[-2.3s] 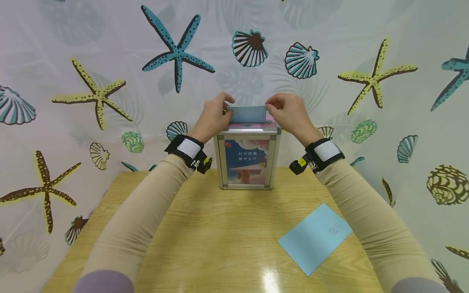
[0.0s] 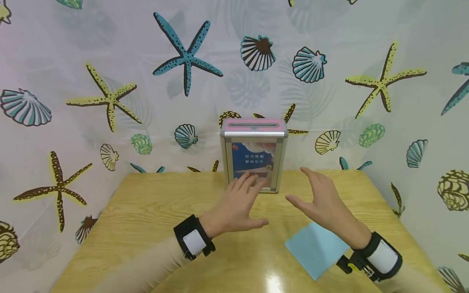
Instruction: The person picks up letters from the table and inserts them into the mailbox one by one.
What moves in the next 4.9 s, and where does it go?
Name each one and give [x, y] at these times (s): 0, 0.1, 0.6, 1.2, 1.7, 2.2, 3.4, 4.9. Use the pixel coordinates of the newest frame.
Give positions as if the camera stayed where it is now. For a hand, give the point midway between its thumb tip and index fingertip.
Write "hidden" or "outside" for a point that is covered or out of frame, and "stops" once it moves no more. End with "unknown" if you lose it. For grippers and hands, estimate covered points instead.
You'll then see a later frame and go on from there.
light blue envelope: [320, 246] [320, 246] [320, 246] [323, 243] [301, 239] [273, 239] [262, 236] [260, 225]
left hand: [267, 197] [272, 203] [292, 224] [298, 241] [281, 242] [262, 247] [252, 251] [246, 229]
right hand: [293, 179] [297, 186] [323, 210] [342, 224] [315, 218] [285, 212] [274, 209] [276, 234]

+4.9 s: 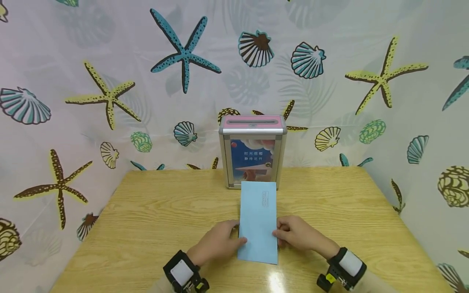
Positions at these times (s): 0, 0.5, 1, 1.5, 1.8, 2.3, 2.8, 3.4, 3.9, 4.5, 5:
light blue envelope: [258, 222] [255, 211] [254, 186] [257, 149] [257, 116] [260, 95] [254, 99] [254, 102] [255, 103] [257, 107] [256, 110]
left hand: [245, 226] [241, 209] [240, 188] [241, 155] [240, 122] [243, 103] [239, 104] [239, 108] stops
right hand: [275, 231] [273, 228] [271, 216] [272, 179] [273, 145] [274, 117] [269, 120] [269, 119] stops

